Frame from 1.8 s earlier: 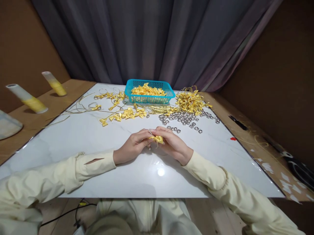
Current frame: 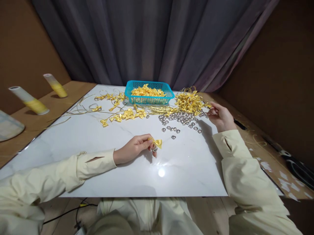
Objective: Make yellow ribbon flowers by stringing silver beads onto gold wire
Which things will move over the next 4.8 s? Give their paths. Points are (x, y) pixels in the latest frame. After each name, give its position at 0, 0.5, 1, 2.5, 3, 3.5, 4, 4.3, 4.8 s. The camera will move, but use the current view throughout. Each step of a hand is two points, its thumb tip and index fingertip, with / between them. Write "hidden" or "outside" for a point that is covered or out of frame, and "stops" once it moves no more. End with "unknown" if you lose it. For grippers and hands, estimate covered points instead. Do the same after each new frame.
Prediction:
yellow ribbon bow with silver bead: (156, 143) (157, 144) (154, 131) (150, 132) (151, 132) (151, 132) (153, 135) (155, 137) (156, 138)
sewing needle with thread: (210, 106) (215, 107) (160, 131) (148, 135) hidden hidden hidden (161, 134) (160, 134)
left hand: (156, 140)/(150, 149) (156, 140)/(151, 149) (152, 131)/(153, 138) (147, 130)/(144, 141) (148, 130)/(145, 140) (148, 130)/(145, 140) (152, 132)/(148, 141) (153, 134)/(149, 144) (155, 135)/(149, 145)
right hand: (211, 102)/(212, 106) (216, 101)/(215, 104) (161, 132)/(161, 139) (153, 141)/(149, 138) (147, 136)/(151, 145) (149, 137)/(152, 139) (153, 142)/(156, 143) (157, 136)/(159, 142) (159, 136)/(158, 140)

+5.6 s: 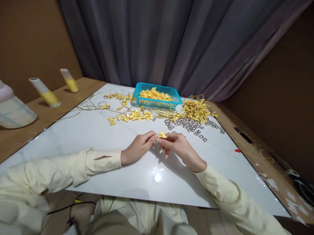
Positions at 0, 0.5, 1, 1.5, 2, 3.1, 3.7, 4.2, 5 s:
yellow ribbon bow with silver bead: (161, 136) (161, 136) (161, 136) (162, 140) (163, 143) (162, 140) (161, 135) (159, 134) (157, 136)
left hand: (157, 136)/(154, 144) (158, 136)/(153, 145) (158, 135)/(156, 144) (160, 137)/(155, 147) (162, 141)/(155, 150) (164, 142)/(159, 148) (163, 141)/(165, 136) (160, 134)/(159, 140) (160, 136)/(158, 141)
right hand: (156, 139)/(160, 145) (156, 140)/(159, 140) (161, 143)/(162, 137) (162, 142)/(163, 150) (164, 140)/(166, 148) (164, 141)/(172, 149) (162, 143)/(165, 148) (161, 141)/(162, 147) (162, 144)/(161, 148)

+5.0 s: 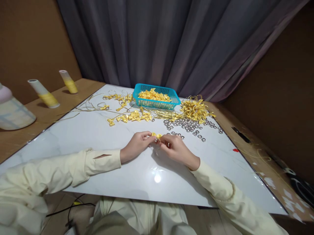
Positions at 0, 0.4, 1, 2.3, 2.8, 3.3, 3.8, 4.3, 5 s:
yellow ribbon bow with silver bead: (156, 136) (156, 136) (158, 138) (156, 142) (156, 140) (154, 142) stops
short gold cord: hidden hidden hidden hidden hidden (160, 114) (161, 101) (150, 113) (165, 144)
curved gold cord strand: hidden hidden hidden hidden hidden hidden hidden (136, 124) (155, 133)
left hand: (159, 137)/(157, 142) (159, 135)/(156, 141) (157, 137)/(155, 143) (156, 141)/(151, 149) (157, 138)/(151, 145) (152, 140)/(146, 147) (152, 140)/(147, 149) (156, 141)/(145, 148) (158, 142)/(162, 136)
right hand: (161, 144)/(160, 149) (160, 141)/(161, 148) (157, 143)/(163, 153) (160, 140)/(163, 147) (176, 133)/(174, 147) (160, 115)/(162, 114) (162, 98)/(164, 99) (147, 113)/(155, 115) (172, 138)/(168, 139)

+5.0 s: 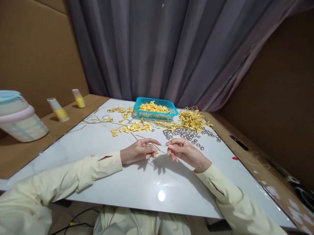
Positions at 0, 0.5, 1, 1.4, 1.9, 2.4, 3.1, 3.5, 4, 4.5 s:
short gold cord: (164, 152) (164, 147) (162, 148) (160, 149) (160, 161) (161, 167) (158, 166) (158, 166) (158, 169) (159, 171)
left hand: (157, 150)/(161, 145) (155, 157)/(161, 148) (157, 150)/(158, 146) (157, 149)/(157, 153) (156, 156)/(153, 161) (159, 169)/(157, 169) (158, 168)/(156, 170) (158, 169)/(158, 172) (158, 169)/(156, 173) (158, 173)/(156, 176)
right hand: (170, 146)/(166, 147) (164, 149)/(163, 150) (164, 149)/(164, 148) (163, 153)/(161, 153) (164, 164)/(164, 166) (164, 167)/(164, 171) (161, 167)/(160, 172) (160, 166)/(160, 173) (162, 169)/(161, 175) (162, 171)/(161, 179)

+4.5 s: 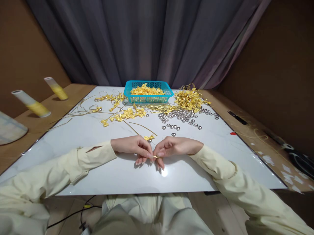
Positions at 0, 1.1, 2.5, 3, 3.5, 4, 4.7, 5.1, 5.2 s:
short gold cord: (155, 157) (154, 156) (154, 157) (154, 155) (154, 156) (154, 155) (153, 145) (154, 148) (154, 149)
left hand: (154, 158)/(152, 161) (152, 159)/(152, 160) (152, 157)/(150, 159) (152, 157)/(150, 158) (153, 156)/(152, 160) (154, 157)/(150, 158) (151, 144)/(149, 148) (153, 150)/(152, 154) (153, 151)/(152, 155)
right hand: (158, 156)/(157, 164) (156, 160)/(156, 163) (156, 158)/(155, 161) (156, 158)/(155, 160) (155, 157)/(156, 161) (156, 158)/(153, 158) (158, 145)/(150, 145) (154, 150)/(152, 150) (155, 151)/(153, 151)

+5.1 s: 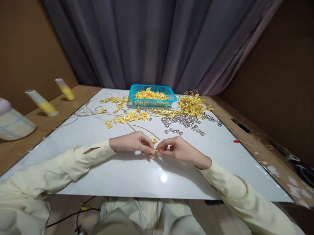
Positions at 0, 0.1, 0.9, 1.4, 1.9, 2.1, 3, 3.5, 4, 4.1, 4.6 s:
short gold cord: (157, 151) (157, 152) (155, 155) (155, 155) (154, 153) (155, 152) (156, 151) (156, 150) (156, 147) (157, 147) (159, 144)
left hand: (156, 154)/(155, 158) (156, 154)/(154, 159) (153, 157)/(151, 163) (152, 156)/(151, 162) (153, 155)/(151, 160) (153, 153)/(152, 159) (153, 152)/(154, 157) (154, 152)/(155, 154) (157, 148)/(155, 153) (158, 148)/(156, 150) (152, 144)/(150, 141)
right hand: (157, 153)/(155, 154) (158, 155)/(155, 155) (159, 155)/(156, 158) (157, 158)/(155, 157) (158, 152)/(154, 154) (158, 152)/(154, 154) (156, 152)/(155, 154) (157, 151)/(155, 153) (158, 147)/(155, 151) (159, 146)/(155, 150) (162, 145)/(160, 149)

